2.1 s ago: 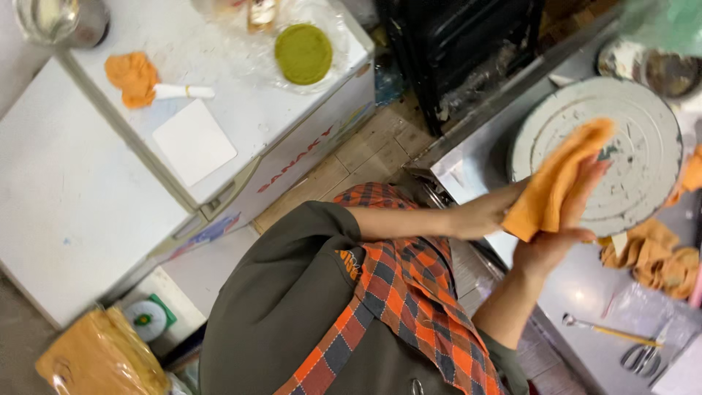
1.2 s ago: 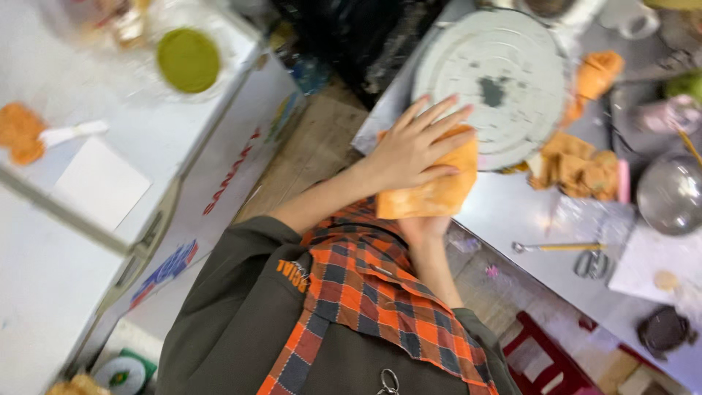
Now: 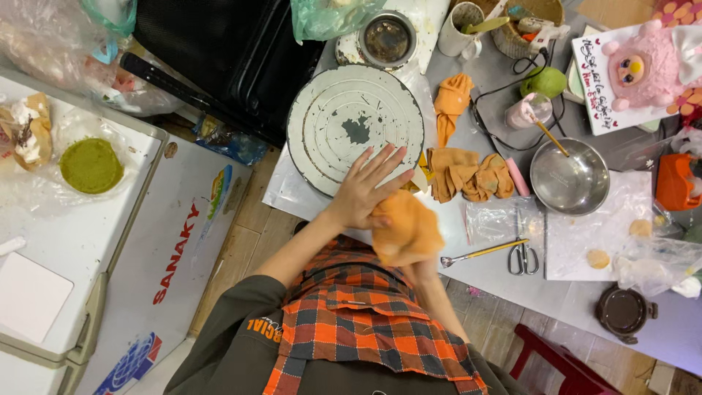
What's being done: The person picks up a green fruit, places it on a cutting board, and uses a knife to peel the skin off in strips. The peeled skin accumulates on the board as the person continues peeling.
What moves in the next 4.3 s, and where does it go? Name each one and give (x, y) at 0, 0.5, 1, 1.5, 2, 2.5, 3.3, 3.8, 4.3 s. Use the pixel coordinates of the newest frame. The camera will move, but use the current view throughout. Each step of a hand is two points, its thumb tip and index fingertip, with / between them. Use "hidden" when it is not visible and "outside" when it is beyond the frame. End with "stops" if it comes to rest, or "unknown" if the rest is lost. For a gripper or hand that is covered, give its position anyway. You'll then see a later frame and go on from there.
orange cloth: (406, 228) (507, 203) stops
green fruit: (543, 83) (562, 91) (574, 96) (581, 99) (664, 77) (420, 193) (354, 222) (369, 224) (398, 196)
left hand: (395, 216)/(409, 167) (362, 182)/(347, 141) (380, 196)/(379, 154) (395, 192)/(398, 152) (410, 196)/(419, 151) (381, 156)/(423, 165) (334, 246)/(327, 210) (336, 241)/(343, 215) (356, 208)/(370, 180)
right hand: (429, 218)/(404, 202) (467, 222)/(470, 217) (566, 119)/(597, 105) (596, 72)/(609, 106) (660, 95)/outside (486, 230)/(492, 200) (386, 242)/(406, 206) (452, 216)/(465, 206) (429, 202)/(431, 184)

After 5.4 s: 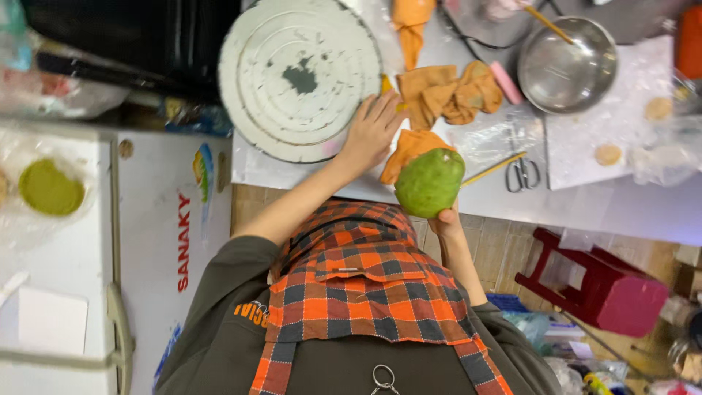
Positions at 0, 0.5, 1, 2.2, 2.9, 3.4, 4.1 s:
green fruit: (429, 182) (428, 192) (367, 187) (367, 168) (341, 199) (364, 177) (389, 164)
beige paper napkin: hidden (445, 167) (376, 165) (349, 147) (329, 163) (342, 170) (369, 179)
yellow napkin packet: (393, 97) (510, 93) stops
left hand: (388, 130)/(396, 108) (416, 217)/(421, 192) (372, 161)/(366, 150) (333, 178)/(341, 131) (312, 147)/(335, 152) (329, 150)/(353, 140) (385, 188)/(372, 142)
right hand: (442, 214)/(429, 163) (417, 207)/(425, 164) (352, 207)/(372, 152) (356, 201)/(402, 132) (341, 200)/(355, 182) (342, 199)/(364, 158) (389, 171)/(391, 158)

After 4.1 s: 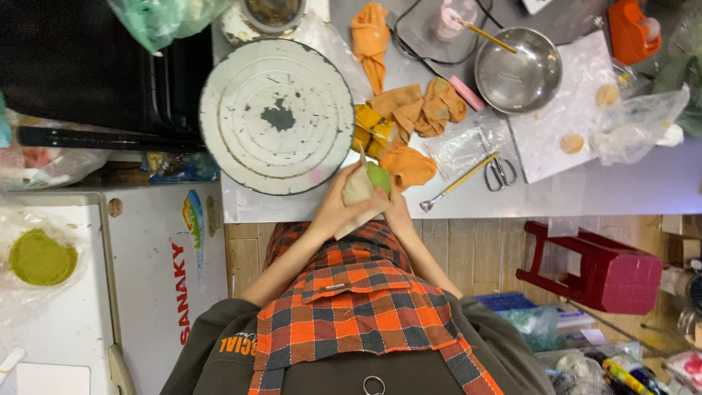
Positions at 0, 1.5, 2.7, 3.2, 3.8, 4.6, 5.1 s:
green fruit: (375, 180) (274, 229) stops
large black-handled knife: hidden hidden hidden hidden (462, 210) (276, 200) (411, 210)
yellow napkin packet: (372, 132) (372, 132) (372, 132) (372, 132) (372, 132) (341, 149) (330, 155)
left hand: (374, 203)/(356, 162) (141, 283)/(129, 282) (126, 281)/(119, 278) (111, 262)/(106, 260) (201, 238)/(237, 220) (265, 270)/(264, 256) (317, 172)/(318, 162)

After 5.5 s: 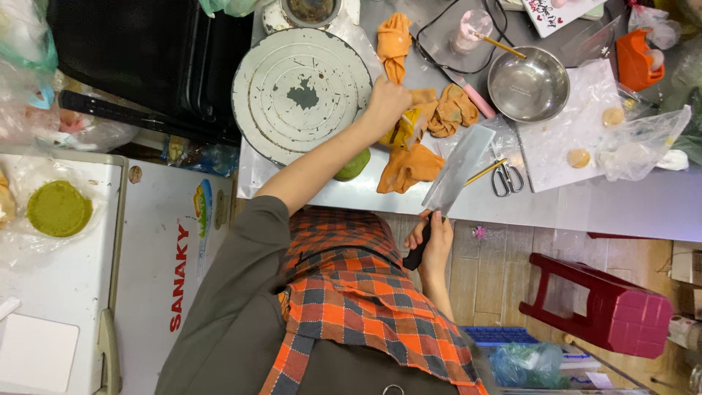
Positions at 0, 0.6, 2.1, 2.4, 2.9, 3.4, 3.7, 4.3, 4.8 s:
large black-handled knife: (452, 181) (409, 154) (229, 184) (226, 199) (236, 150) (194, 135) (206, 165) (233, 135) (218, 132)
beige paper napkin: (406, 123) (369, 86) (208, 186) (186, 180) (164, 141) (202, 149) (163, 112) (204, 173) (235, 179)
yellow napkin packet: (406, 128) (379, 120) (392, 157) stops
left hand: (400, 105)/(398, 104) (361, 77)/(354, 77) (210, 184)/(190, 156) (189, 177)/(163, 151) (170, 143)/(175, 136) (212, 152)/(208, 154) (177, 115)/(173, 119) (224, 158)/(203, 126) (248, 177)/(250, 170)
right hand: (441, 212)/(424, 216) (396, 189)/(384, 194) (243, 224)/(244, 225) (240, 237)/(238, 230) (247, 207)/(252, 198) (223, 200)/(237, 184) (212, 204)/(225, 185) (247, 194)/(261, 183) (237, 201)/(252, 185)

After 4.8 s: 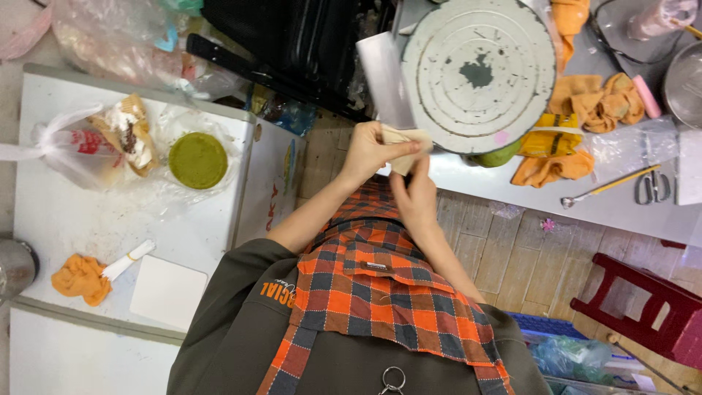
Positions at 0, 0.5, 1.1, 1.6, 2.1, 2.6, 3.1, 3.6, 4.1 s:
green fruit: (496, 155) (496, 155) (496, 155) (496, 155) (482, 173) (489, 177) (468, 171) (439, 179) (452, 177)
large black-handled knife: (389, 93) (405, 122) (522, 177) (579, 177) (560, 172) (560, 175) (480, 196) (440, 218) (448, 205)
beige paper napkin: (406, 147) (410, 109) (471, 55) (565, 104) stops
left hand: (414, 146)/(414, 138) (414, 97)/(417, 92) (453, 40)/(449, 31) (481, 198)/(500, 174) (471, 198)/(489, 159) (485, 199)/(495, 158) (458, 190)/(467, 144) (437, 182)/(444, 153) (452, 217)/(450, 160)
right hand: (395, 169)/(411, 154) (410, 185)/(430, 171) (506, 222)/(550, 211) (552, 220)/(608, 199) (540, 212)/(576, 188) (548, 213)/(573, 188) (497, 236)/(519, 188) (466, 255)/(488, 196) (475, 251)/(495, 196)

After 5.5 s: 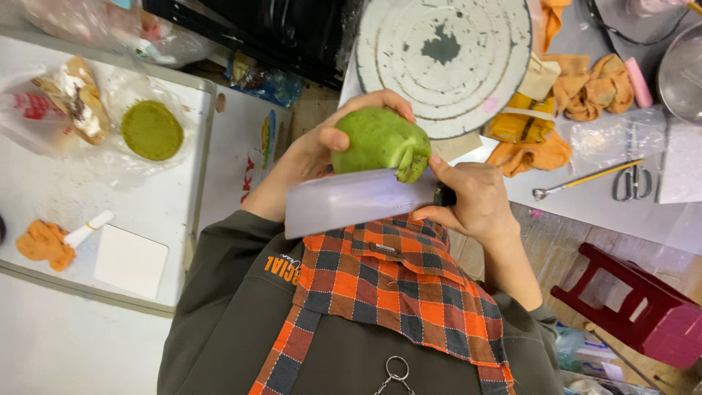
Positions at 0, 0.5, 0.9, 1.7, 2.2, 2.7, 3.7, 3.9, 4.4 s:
green fruit: (380, 144) (408, 135) (408, 131) (363, 143) (380, 109) (413, 135) (403, 105) (401, 100) (397, 111)
large black-handled knife: (367, 200) (395, 167) (405, 146) (449, 72) (410, 114) (478, 108) (381, 159) (378, 147) (384, 163)
left hand: (344, 143)/(409, 122) (402, 146)/(437, 115) (382, 164)/(431, 105) (330, 141)/(387, 110) (344, 116)/(381, 87) (403, 182)/(412, 99) (384, 106)/(398, 69) (386, 105)/(394, 65) (383, 125)/(396, 70)
right hand: (414, 220)/(432, 155) (425, 208)/(459, 152) (431, 194)/(466, 126) (473, 99)/(434, 122) (430, 167)/(442, 105) (474, 175)/(479, 114) (415, 196)/(439, 132) (410, 189)/(436, 130) (415, 200)/(443, 133)

